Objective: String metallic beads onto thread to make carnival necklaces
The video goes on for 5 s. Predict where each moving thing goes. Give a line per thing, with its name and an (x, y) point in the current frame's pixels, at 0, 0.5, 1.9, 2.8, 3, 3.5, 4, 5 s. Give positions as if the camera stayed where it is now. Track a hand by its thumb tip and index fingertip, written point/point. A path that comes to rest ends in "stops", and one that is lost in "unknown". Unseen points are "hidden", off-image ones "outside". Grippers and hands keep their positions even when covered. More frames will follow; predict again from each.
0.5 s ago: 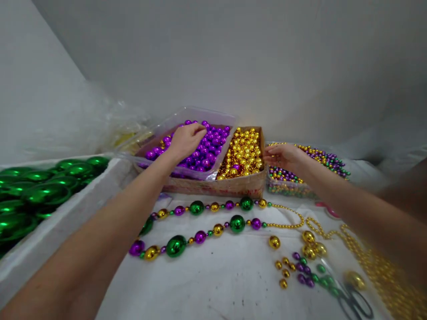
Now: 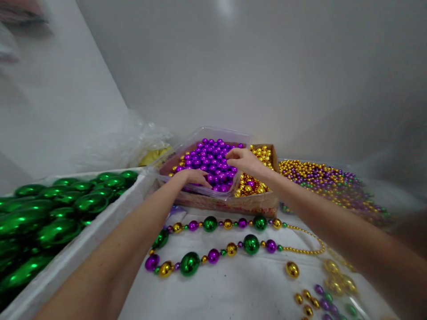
handful of purple beads: hidden (206, 180) (206, 184) (282, 266) (287, 266) (304, 278) (292, 274) (292, 274)
right hand: (227, 162)/(225, 160) (245, 176)/(246, 172) (243, 183)/(239, 185) (310, 267)/(299, 252) (316, 275)/(305, 258) outside/(307, 301) outside/(178, 300) (51, 263)/(69, 221)

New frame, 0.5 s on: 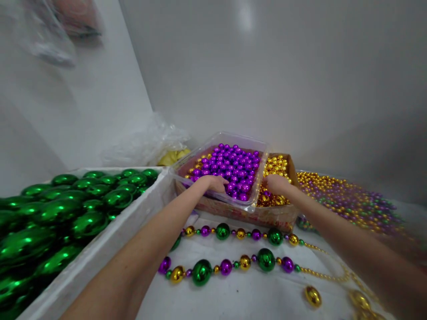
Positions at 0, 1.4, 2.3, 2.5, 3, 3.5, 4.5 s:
handful of purple beads: (222, 185) (225, 189) (299, 288) (305, 289) (327, 307) (313, 300) (313, 300)
left hand: (226, 199)/(231, 187) (224, 177)/(234, 177) (330, 316)/(325, 293) (334, 318)/(327, 295) (330, 319)/(321, 289) unknown
right hand: (264, 185)/(264, 181) (270, 193)/(263, 194) (337, 295)/(323, 276) (345, 306)/(330, 284) outside outside/(200, 311) (87, 253)/(104, 212)

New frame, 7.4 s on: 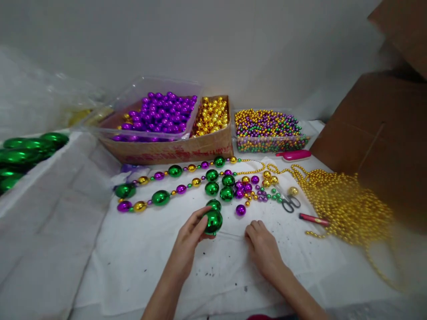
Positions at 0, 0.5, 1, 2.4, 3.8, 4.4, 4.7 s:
extra-large green bead: (212, 221) (241, 214) (237, 240) stops
long needle with thread: (232, 235) hidden hidden (288, 219) (296, 218) (285, 219) (282, 222)
small green bead: hidden hidden hidden (264, 195) (303, 233) (301, 238) (299, 241)
medium gold bead: (266, 183) (266, 183) (266, 183) (266, 183) hidden (258, 192) (254, 194)
left hand: (208, 218)/(212, 209) (248, 223)/(255, 210) (271, 199)/(277, 198) (262, 194)/(264, 195) (272, 187)/(270, 181) (258, 187)/(263, 184) (254, 191)/(256, 188)
right hand: (254, 238)/(249, 242) (353, 228)/(349, 235) (347, 228)/(342, 230) (318, 247)/(312, 250) (306, 236)/(304, 247) (307, 241)/(304, 251) (306, 245)/(302, 255)

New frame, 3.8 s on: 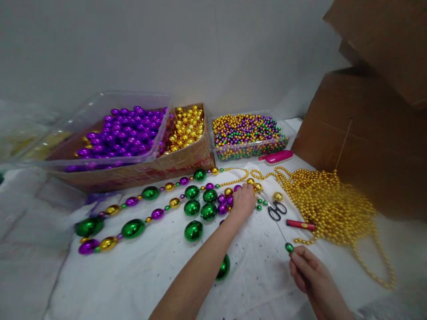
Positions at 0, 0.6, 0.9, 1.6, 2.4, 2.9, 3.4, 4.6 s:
long needle with thread: (281, 231) (270, 234) (266, 238) (263, 242) (268, 246) (261, 248) (254, 250) (250, 237)
small green bead: (289, 247) (288, 253) (285, 258) (281, 260) (281, 261) (273, 265) (265, 269) (265, 247)
medium gold bead: hidden (239, 208) (234, 211) (238, 218) (242, 228) (242, 231) (231, 227) (223, 216)
left hand: (256, 196)/(253, 189) (237, 204)/(243, 198) (233, 209)/(236, 204) (239, 220)/(238, 207) (249, 238)/(241, 214) (250, 239)/(244, 223) (234, 227)/(235, 220) (222, 204)/(226, 214)
right hand: (292, 251)/(292, 263) (293, 257)/(292, 267) (292, 263)/(290, 273) (286, 265)/(287, 273) (285, 267)/(286, 272) unknown

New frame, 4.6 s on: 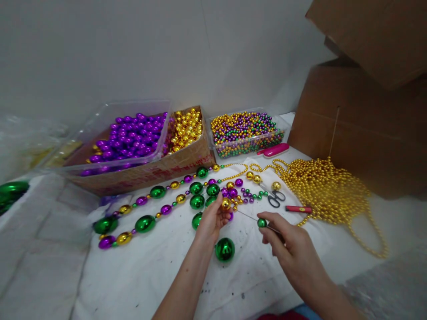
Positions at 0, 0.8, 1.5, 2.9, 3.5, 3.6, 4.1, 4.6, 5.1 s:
long needle with thread: (248, 215) (245, 219) (245, 219) (205, 238) (205, 237) (200, 230) (229, 235) (265, 211) (270, 207)
small green bead: (262, 222) (255, 225) (254, 225) (206, 246) (202, 244) (205, 245) (246, 242) (276, 240) hidden
medium gold bead: (225, 204) (231, 208) (230, 210) (206, 227) (199, 233) (203, 231) (257, 241) (283, 239) (285, 236)
left hand: (223, 193)/(228, 203) (227, 198)/(231, 206) (227, 201)/(227, 209) (198, 220)/(207, 224) (193, 230)/(199, 229) (196, 232)/(201, 227) (237, 229)/(249, 218) (245, 204)/(254, 201) (246, 200)/(248, 198)
right hand: (262, 230)/(255, 221) (259, 238)/(252, 218) (258, 237)/(250, 220) (221, 256)/(206, 239) (215, 247)/(203, 239) (219, 248)/(208, 240) (253, 258)/(247, 230) (280, 214)/(278, 218) (287, 210)/(281, 213)

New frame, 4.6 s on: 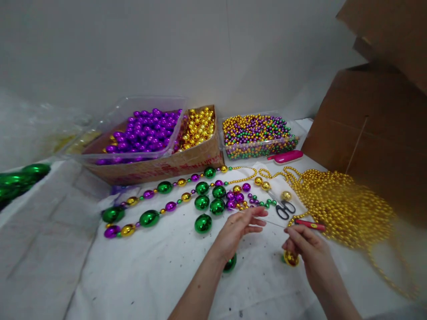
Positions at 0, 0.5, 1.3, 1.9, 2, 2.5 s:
extra-large green bead: (230, 261) (230, 261) (230, 261) (230, 261) (230, 261) (218, 262)
long needle with thread: (274, 223) (279, 219) (260, 232) (251, 231) (247, 233) (250, 237)
small green bead: (284, 259) hidden hidden (296, 260) hidden hidden
medium gold bead: (292, 258) (294, 255) (294, 274) hidden hidden hidden
small purple bead: hidden (250, 205) (234, 214) hidden hidden hidden
left hand: (252, 213)/(262, 210) (252, 207)/(255, 204) (233, 215)/(234, 209) (247, 225)/(250, 230) (239, 226)/(244, 229) (221, 250)/(223, 245)
right hand: (290, 229)/(287, 233) (299, 226)/(291, 227) (290, 251)/(283, 247) (256, 241)/(253, 234) (255, 239)/(252, 244) (267, 255)/(264, 255)

